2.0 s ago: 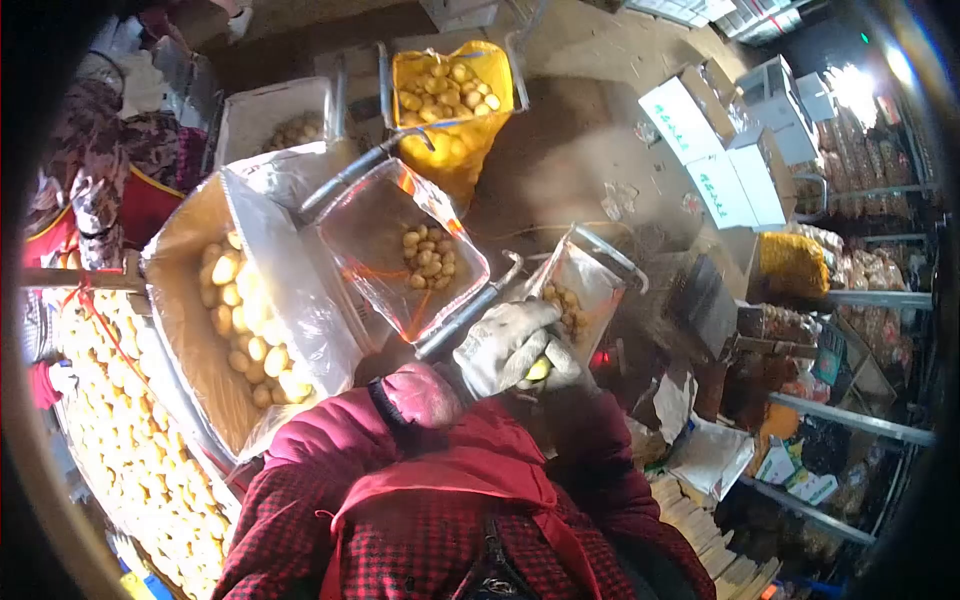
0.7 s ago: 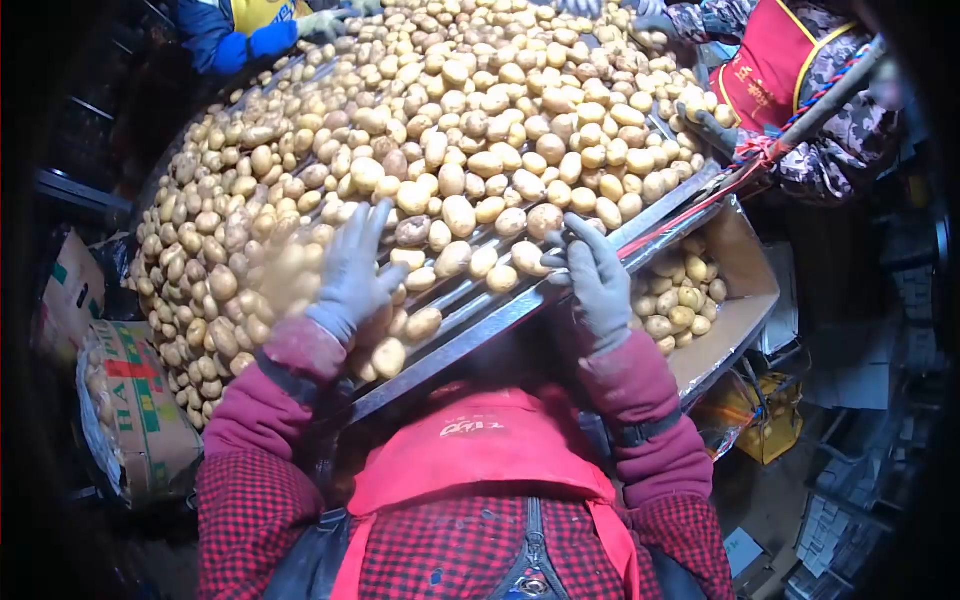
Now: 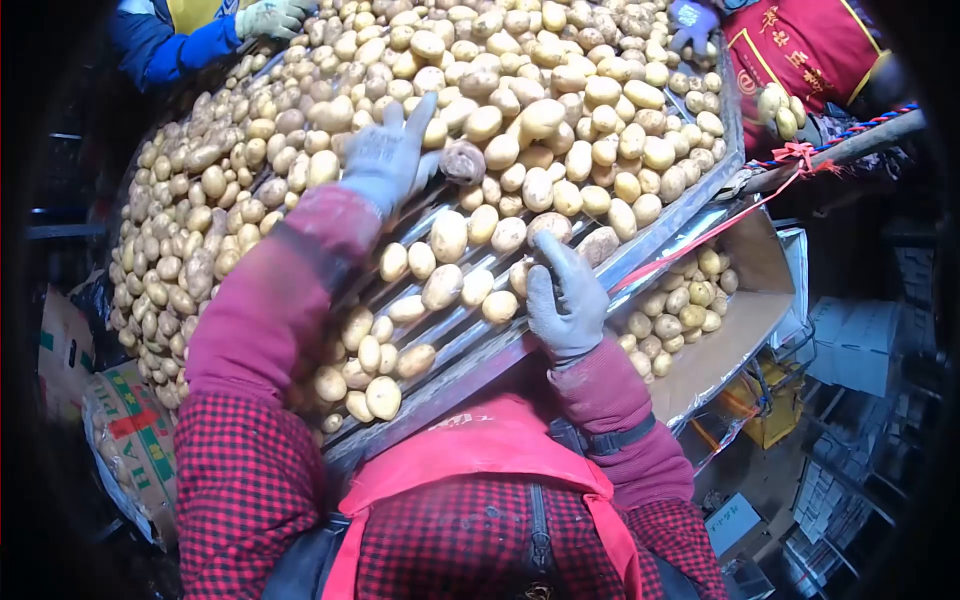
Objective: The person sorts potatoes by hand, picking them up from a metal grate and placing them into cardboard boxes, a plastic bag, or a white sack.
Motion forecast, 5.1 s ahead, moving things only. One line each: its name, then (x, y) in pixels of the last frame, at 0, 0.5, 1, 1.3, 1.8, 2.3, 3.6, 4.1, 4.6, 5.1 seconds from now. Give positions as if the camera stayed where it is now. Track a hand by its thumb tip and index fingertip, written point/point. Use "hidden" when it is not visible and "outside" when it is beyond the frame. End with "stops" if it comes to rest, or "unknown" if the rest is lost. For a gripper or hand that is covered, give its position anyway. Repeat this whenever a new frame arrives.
oval tan potato: (522, 277) (522, 277) (522, 277) (528, 277) (573, 296) (564, 344) hidden hidden hidden hidden
dark brown potato: (462, 163) (388, 146) stops
left hand: (436, 159)/(429, 96) (447, 307)/(458, 256) (463, 305)/(468, 267) (491, 301)/(487, 247) (475, 179)/(467, 138) (611, 329)/(625, 278) (363, 304)/(348, 235) (409, 230)/(400, 209) (385, 245)/(391, 226) (474, 218)/(484, 175)
right hand: (532, 269)/(542, 239) (546, 272)/(554, 241) (563, 299)/(561, 264) (572, 311)/(569, 270) (650, 323)/(613, 270) (650, 355)/(617, 291) (559, 323)/(553, 285) (465, 296)/(445, 271) (501, 205)/(488, 193) (558, 164)/(523, 155)

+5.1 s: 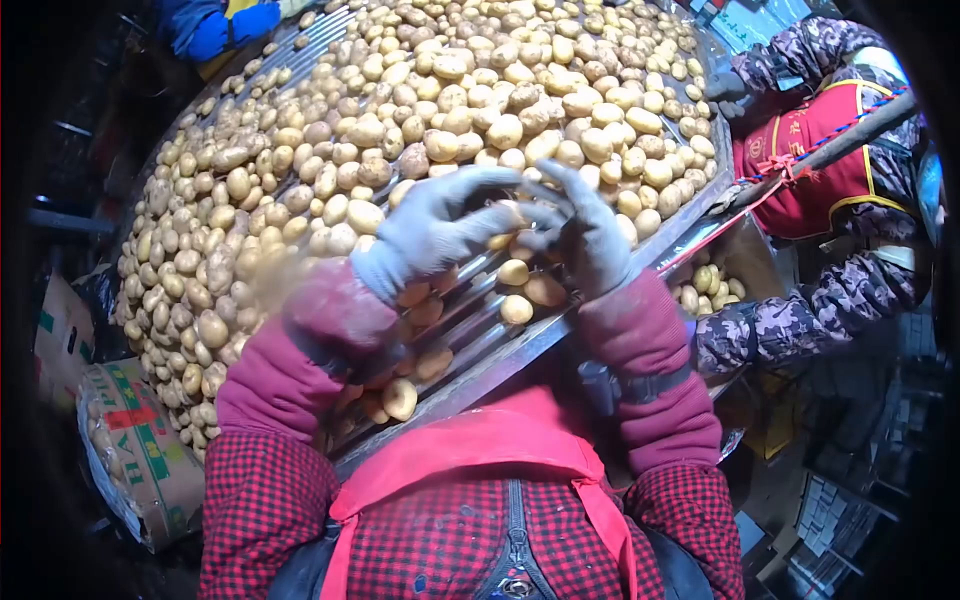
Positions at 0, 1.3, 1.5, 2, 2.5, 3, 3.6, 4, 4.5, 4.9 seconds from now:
handful of small potatoes: (510, 220) (550, 294) (552, 284) (546, 243) (532, 239) (527, 240) (472, 204) (468, 213) (467, 193) (464, 193)
dark brown potato: (414, 160) (414, 160) (414, 160) (414, 160) (414, 160) (412, 158) (460, 162) hidden hidden hidden
left hand: (504, 217)/(512, 182) (525, 287)/(541, 230) (426, 312)/(436, 227) (513, 229)/(491, 152) (539, 129)/(526, 85) (421, 178)/(404, 150) (413, 118)/(413, 106) (405, 146)/(394, 132) (404, 99)/(386, 77) (449, 148)/(437, 113)
right hand: (573, 176)/(541, 170) (540, 305)/(558, 236) (536, 289)/(551, 225) (535, 244)/(543, 192) (520, 237)/(522, 194) (525, 231)/(516, 192) (483, 173)/(445, 180) (477, 166)/(441, 169) (473, 177)/(450, 153) (470, 181)/(444, 156)

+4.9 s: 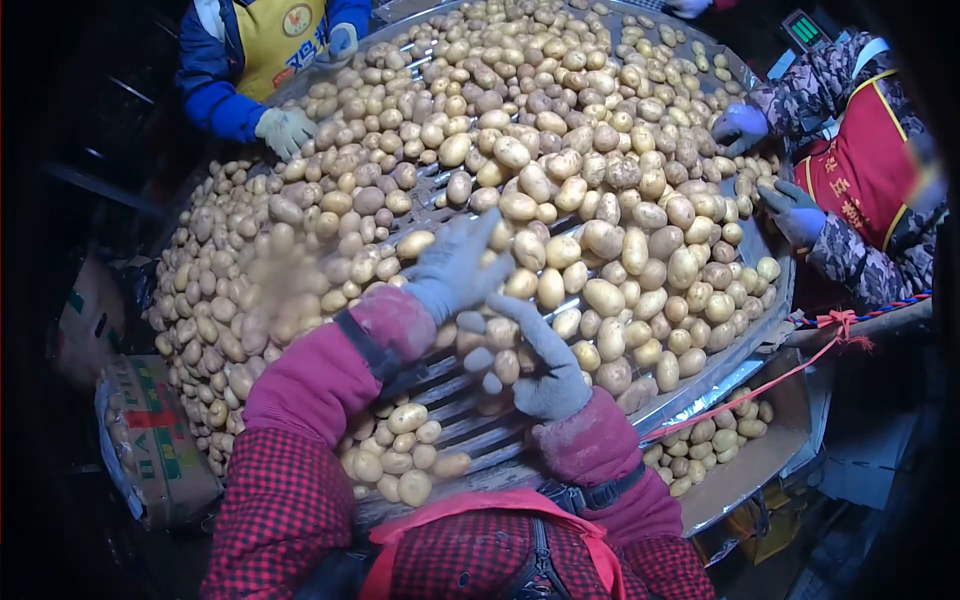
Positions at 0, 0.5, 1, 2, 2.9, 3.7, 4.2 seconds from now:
handful of small potatoes: (506, 351) (508, 347) (508, 352) (510, 349) (507, 340) (555, 343) (711, 524)
left hand: (502, 260)/(494, 214) (452, 206)/(444, 185) (465, 285)/(471, 261) (477, 200)/(470, 158) (435, 159)/(433, 144) (516, 341)/(524, 313) (590, 472)/(630, 446)
right hand: (514, 341)/(491, 300) (500, 358)/(488, 309) (524, 334)/(494, 291) (541, 319)/(484, 316) (538, 317)/(486, 310) (603, 325)/(552, 288) (746, 528)/(732, 494)

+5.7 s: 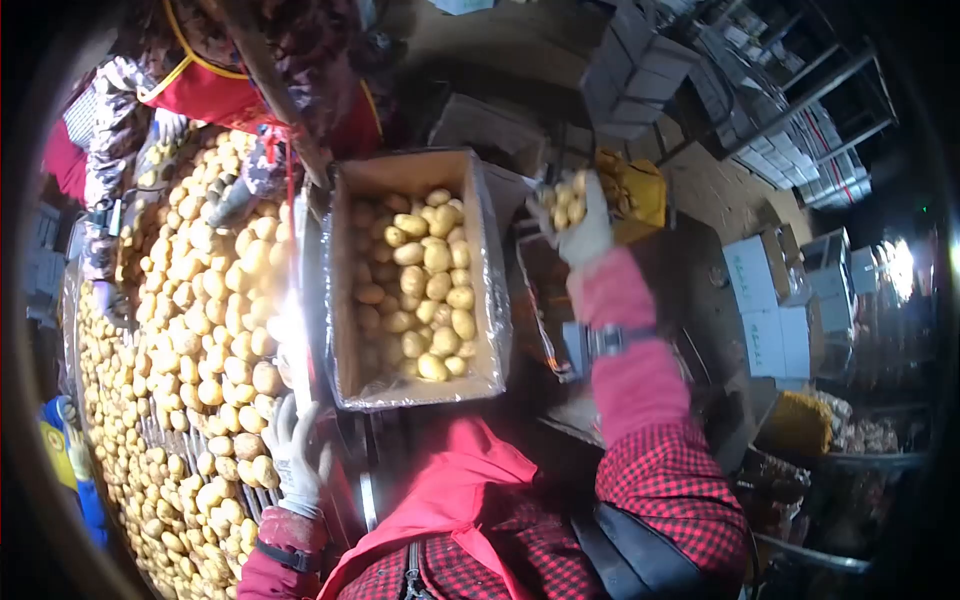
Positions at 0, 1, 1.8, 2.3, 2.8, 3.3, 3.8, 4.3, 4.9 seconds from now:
large pale yellow potato: hidden hidden hidden hidden (252, 469) (230, 433) (210, 395) stops
left hand: (323, 449)/(312, 406) (233, 502)/(193, 481) (187, 443)/(170, 429) (189, 445)/(169, 420) (257, 480)/(215, 458) (198, 416)/(176, 384) (123, 359)/(115, 359) (128, 380)/(125, 372) (136, 370)/(134, 367)
right hand: (589, 177)/(568, 181) (249, 419)/(235, 410) (248, 411)/(238, 401) (207, 407)/(208, 403) (282, 509)/(280, 509) (154, 419)/(159, 425) (186, 459)/(183, 468) (180, 452)/(179, 465) (178, 451)/(177, 467)

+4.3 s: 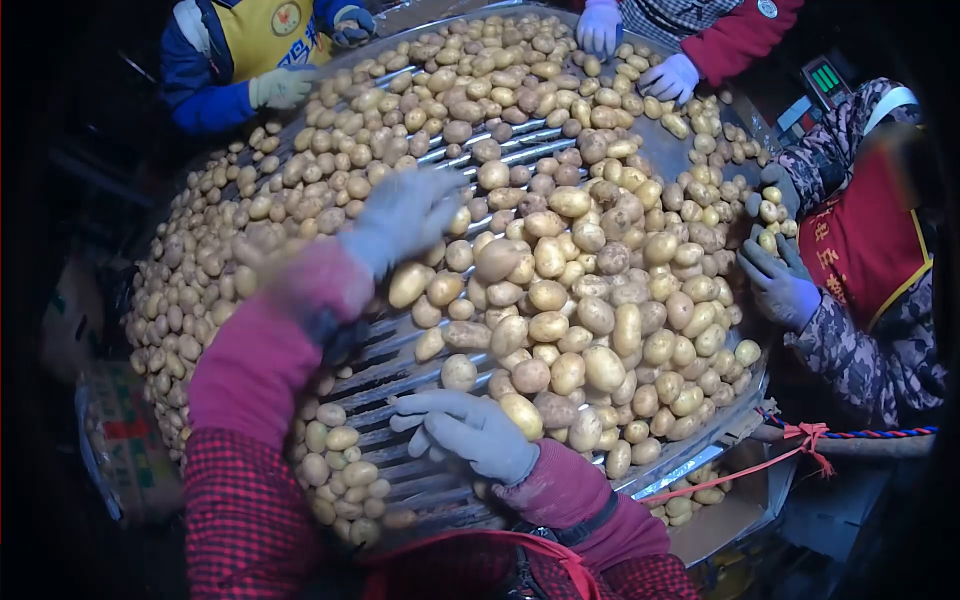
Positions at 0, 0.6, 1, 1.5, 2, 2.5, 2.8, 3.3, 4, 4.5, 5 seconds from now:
handful of small potatoes: hidden hidden hidden (455, 410) (469, 420) (463, 419) (459, 419) (454, 423) (450, 442) (446, 457) (515, 532)
left hand: (457, 213)/(464, 196) (463, 194)/(462, 181) (479, 230)/(467, 211) (459, 375)/(471, 340) (359, 300)/(336, 265) (529, 209)/(550, 175) (544, 225)/(556, 189) (545, 214)/(549, 194) (616, 198)/(621, 183) (523, 189)/(546, 172) (468, 369)/(483, 310)
right hand: (429, 421)/(400, 403) (430, 423)/(398, 409) (435, 420)/(403, 404) (454, 415)/(452, 350) (474, 401)/(446, 357) (467, 397)/(431, 366) (465, 393)/(421, 375) (460, 397)/(419, 381) (416, 465)/(405, 445) (439, 433)/(400, 430) (520, 529)/(485, 489)

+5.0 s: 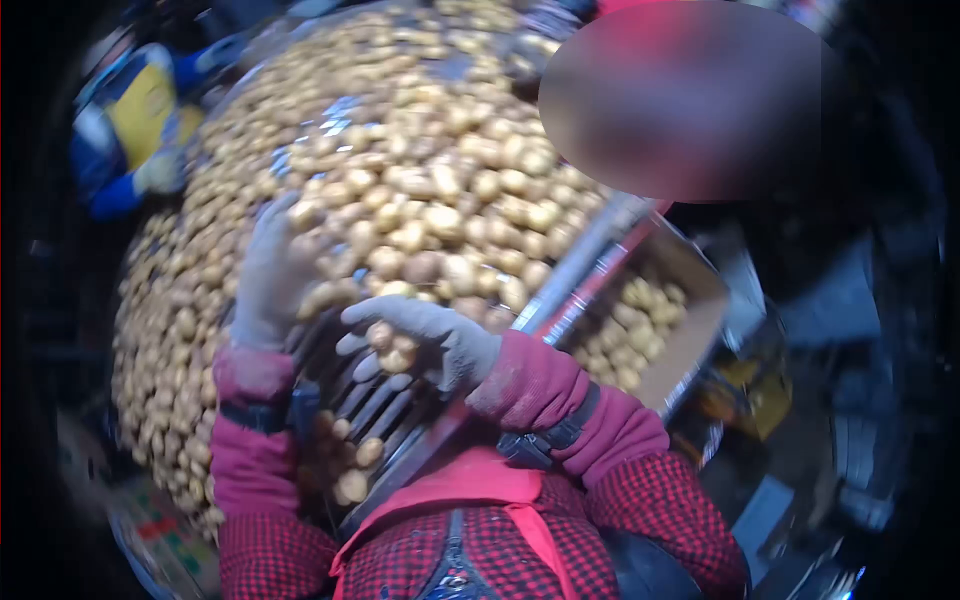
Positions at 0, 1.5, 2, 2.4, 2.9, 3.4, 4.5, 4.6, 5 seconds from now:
handful of small potatoes: (391, 346) (681, 485) hidden hidden hidden hidden hidden hidden hidden
oval yellow potato: hidden hidden hidden hidden (298, 302) hidden (287, 256) (308, 246) (307, 246)
left hand: (300, 230)/(302, 197) (643, 457)/(671, 435) (606, 438)/(634, 416) (411, 357)/(397, 311) (302, 323)/(273, 270) (337, 229)/(312, 204) (271, 258)/(261, 229) (260, 249)/(257, 223) (251, 210)/(259, 197)
right hand: (381, 331)/(351, 317) (705, 479)/(692, 462) (696, 526)/(697, 511) (508, 400)/(483, 375) (348, 407)/(327, 376) (332, 355)/(321, 323) (307, 320)/(293, 302) (307, 320)/(293, 302) (310, 327)/(299, 310)

